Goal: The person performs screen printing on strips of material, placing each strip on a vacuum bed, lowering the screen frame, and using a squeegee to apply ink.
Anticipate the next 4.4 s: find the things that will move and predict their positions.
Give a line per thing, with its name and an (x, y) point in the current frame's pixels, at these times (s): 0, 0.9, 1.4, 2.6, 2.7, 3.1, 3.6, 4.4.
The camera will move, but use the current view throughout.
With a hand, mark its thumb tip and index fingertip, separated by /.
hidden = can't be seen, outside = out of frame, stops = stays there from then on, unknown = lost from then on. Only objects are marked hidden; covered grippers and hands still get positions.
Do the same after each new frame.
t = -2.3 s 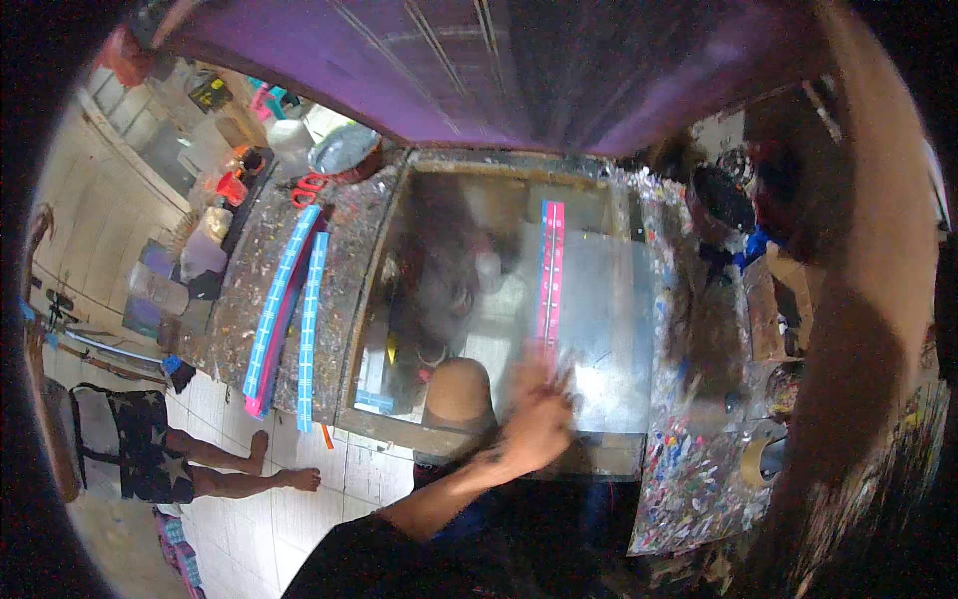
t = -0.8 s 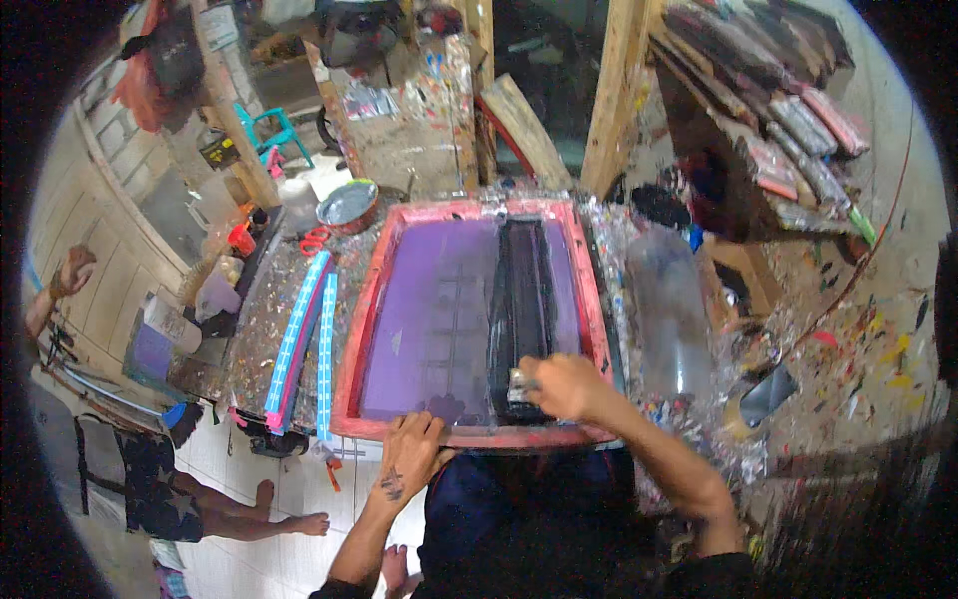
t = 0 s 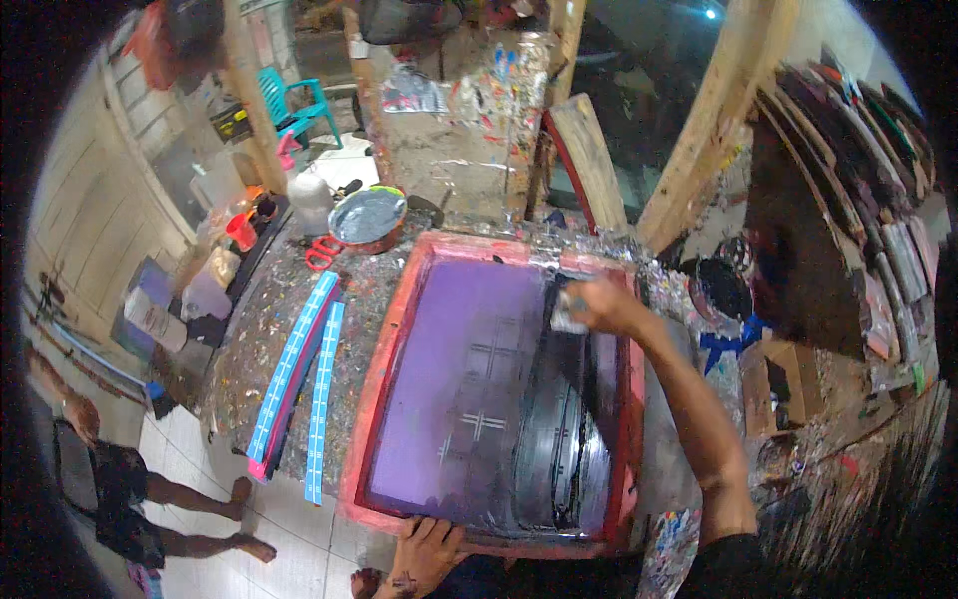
red wooden screen frame with purple mesh: (494, 392) (513, 418) (532, 247) (537, 135) (541, 130) (532, 151) (554, 155) (569, 148)
small squeegee: (569, 307) (574, 526) (742, 154) hidden hidden hidden hidden hidden
pink patterned strip: (571, 376) (571, 376) (571, 376) (211, 380) (223, 443) (223, 443) (223, 443) hidden
translucent plastic sheet: (674, 392) (674, 392) (674, 392) hidden hidden hidden (596, 415) (587, 414)
left hand: (471, 551)/(463, 527) (470, 550)/(448, 515) (630, 478)/(613, 433) (247, 335)/(248, 298) (262, 384)/(259, 339) (676, 536)/(698, 507) (533, 481)/(536, 447) (534, 492)/(551, 446)
right hand: (573, 313)/(567, 297) (543, 537)/(586, 517) (714, 153)/(755, 177) (718, 44)/(709, 43) (728, 51)/(714, 44) (736, 66)/(715, 45) (693, 23)/(679, 24) (716, 21)/(668, 0)

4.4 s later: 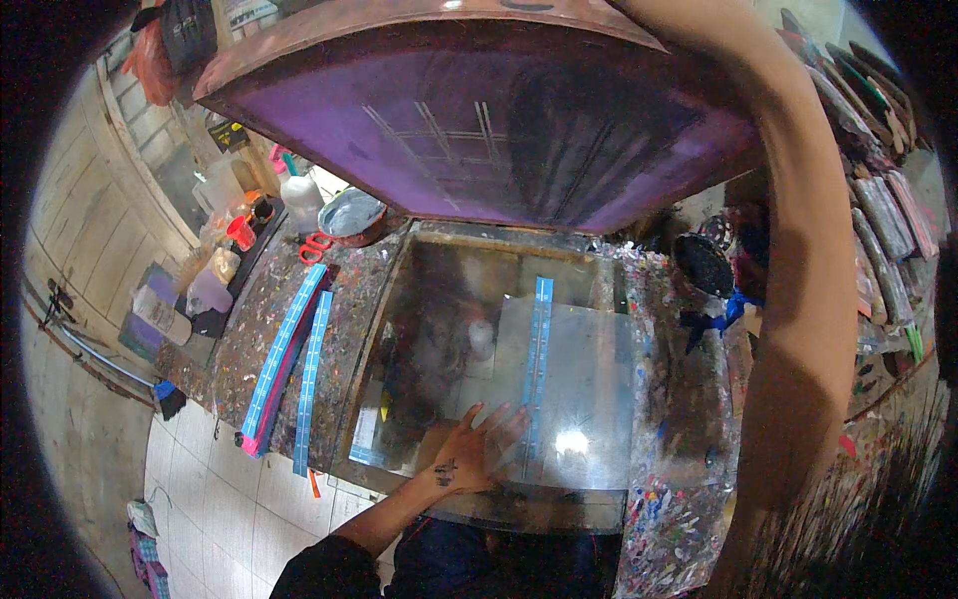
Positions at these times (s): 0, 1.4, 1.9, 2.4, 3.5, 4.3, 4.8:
red wooden screen frame with purple mesh: (491, 127) hidden hidden (510, 148) (471, 372) (480, 371) (443, 369)
small squeegee: hidden hidden hidden hidden (544, 427) (523, 472) (556, 441)
translucent plastic sheet: (566, 392) (684, 405) stops
left hand: (510, 467)/(526, 421) (482, 455)/(481, 417) (514, 473)/(516, 425) (497, 463)/(497, 420) (444, 520)/(436, 496) (438, 526)/(431, 502) (420, 473)/(395, 435)

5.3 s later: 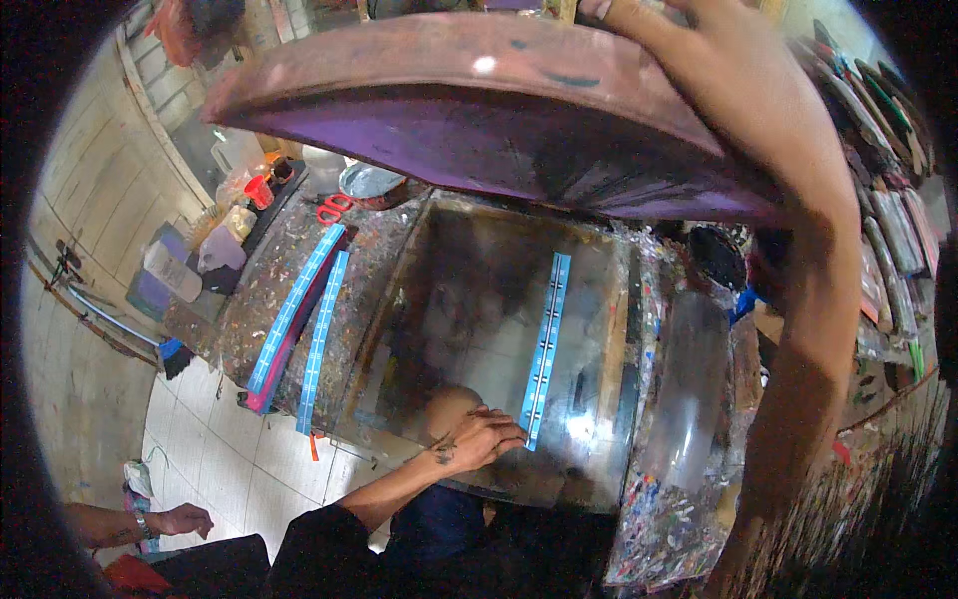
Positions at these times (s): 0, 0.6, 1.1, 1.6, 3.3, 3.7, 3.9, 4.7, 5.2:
red wooden screen frame with purple mesh: (501, 127) (515, 90) (531, 95) (520, 108) (532, 87) (528, 101) (532, 115) (499, 274) (485, 343)
blue patterned strip: (548, 352) (337, 321) (249, 343) (249, 343) hidden hidden hidden hidden hidden
blue patterned strip: (319, 341) (319, 341) (371, 342) (498, 388) (547, 352) (546, 356) (546, 357) (547, 348) hidden
translucent plastic sheet: (689, 386) (689, 386) (689, 386) (689, 386) (573, 365) (571, 370) (571, 370) (608, 372) (697, 370)
left hand: (520, 445)/(526, 437) (300, 276)/(306, 263) (406, 443)/(380, 399) (639, 497)/(644, 458) (526, 404)/(537, 364) (523, 402)/(534, 365) (514, 399)/(529, 362) (585, 438)/(599, 400) (423, 469)/(417, 449)
right hand: (645, 25)/(635, 35) outside/(695, 5) outside outside outside outside outside unknown

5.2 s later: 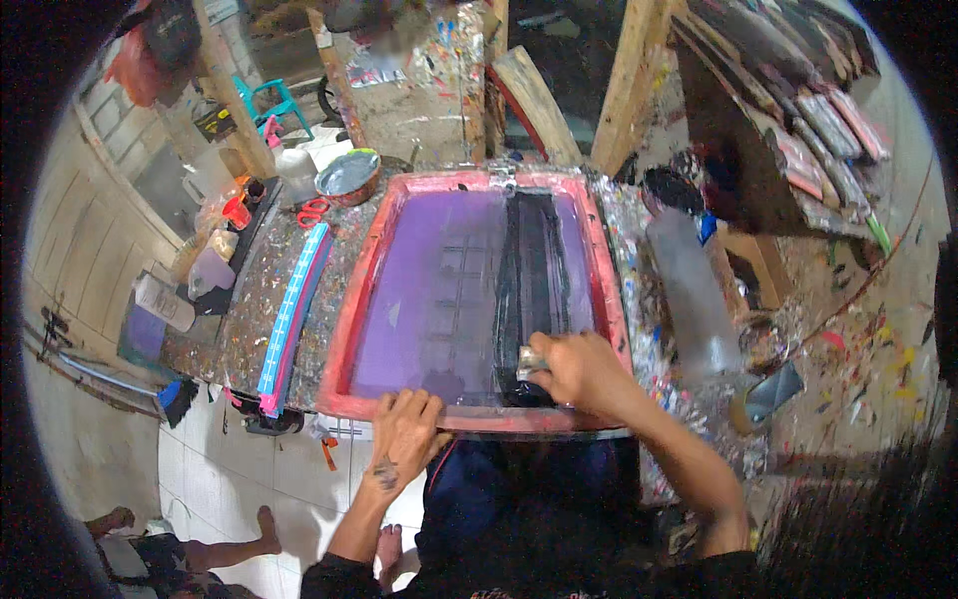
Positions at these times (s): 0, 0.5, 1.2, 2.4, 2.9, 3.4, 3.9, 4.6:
red wooden screen frame with purple mesh: (479, 292) (474, 297) (481, 307) (471, 90) (487, 49) (482, 51) (478, 53) (470, 66)
small squeegee: (533, 364) (521, 216) (530, 255) hidden hidden hidden hidden hidden
blue patterned strip: hidden hidden hidden (536, 298) (445, 287) (247, 307) (265, 293) (265, 293)
left hand: (444, 424)/(436, 402) (460, 446)/(447, 423) (456, 463)/(446, 438) (520, 394)/(529, 382) (361, 283)/(368, 273) (174, 292)/(172, 292) (292, 337)/(281, 324) (292, 339)/(274, 325)
right hand: (530, 375)/(546, 354) (527, 232)/(527, 220) (540, 261)/(534, 244) outside/(585, 12) outside unknown

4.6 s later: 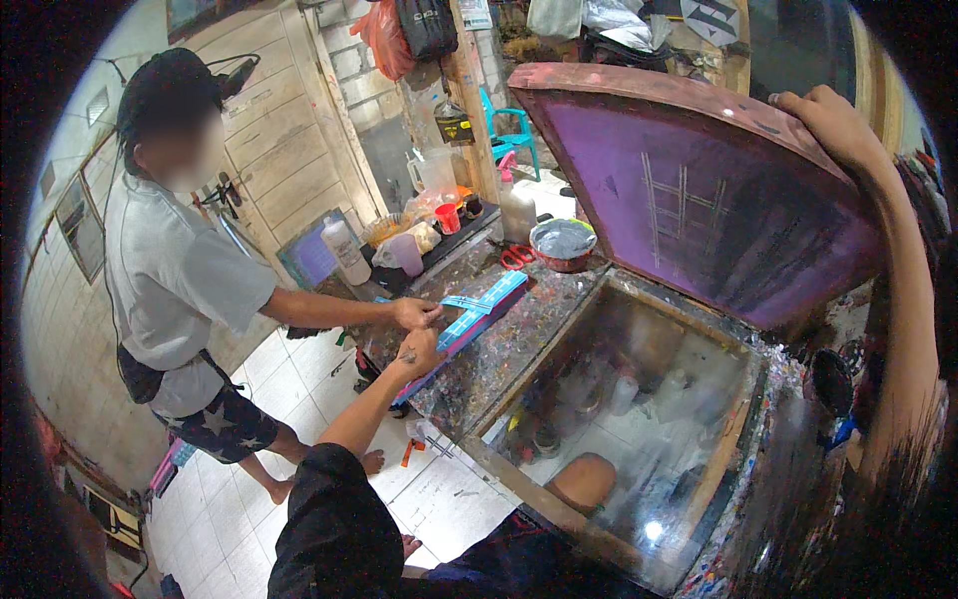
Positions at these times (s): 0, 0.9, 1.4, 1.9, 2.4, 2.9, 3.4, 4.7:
blue patterned strip: (467, 322) (457, 328) (462, 323) (491, 347) (499, 403) (582, 443) (638, 448) (667, 436)
translucent plastic sheet: (780, 492) (780, 492) (780, 492) (780, 492) (780, 492) (780, 492) (787, 485) (681, 451)
left hand: (445, 352)/(436, 330) (416, 368)/(401, 358) (412, 380)/(400, 357) (472, 418)/(450, 423) (510, 392)/(478, 381) (588, 427)/(581, 390) (760, 562)/(790, 532) (640, 474)/(640, 431)

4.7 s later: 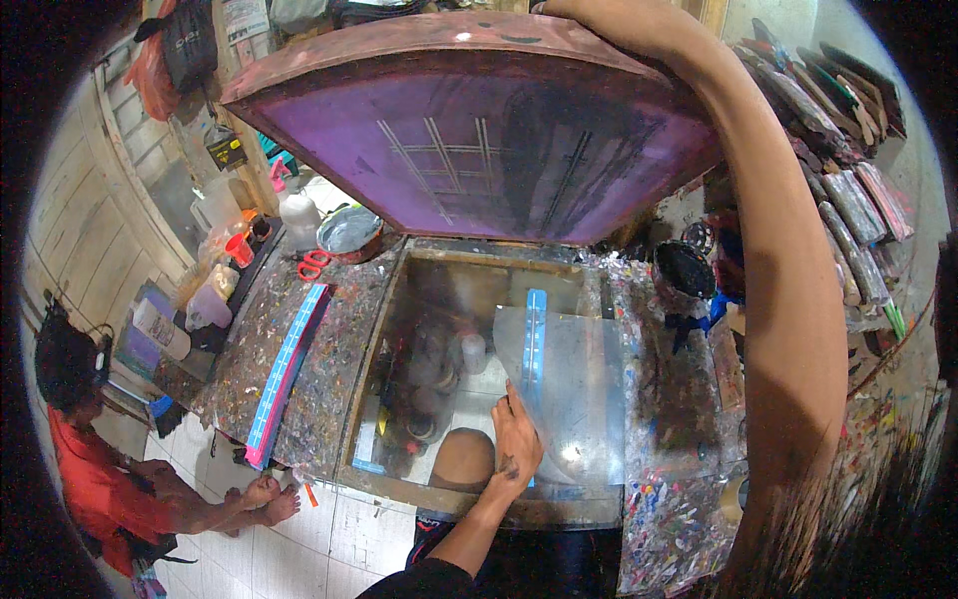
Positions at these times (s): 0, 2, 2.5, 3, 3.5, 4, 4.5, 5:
red wooden screen frame with purple mesh: (491, 142) hidden hidden (494, 150) (474, 345) (487, 380) (481, 382) (488, 385)
small squeegee: hidden hidden hidden hidden hidden (522, 446) (549, 345) (536, 371)
left hand: (526, 427)/(503, 389) (505, 481)/(482, 446) (501, 480)/(505, 441) (497, 466)/(489, 432) (342, 421)/(353, 381) (453, 513)/(442, 496) (451, 517)/(453, 512) (450, 530)/(456, 530)

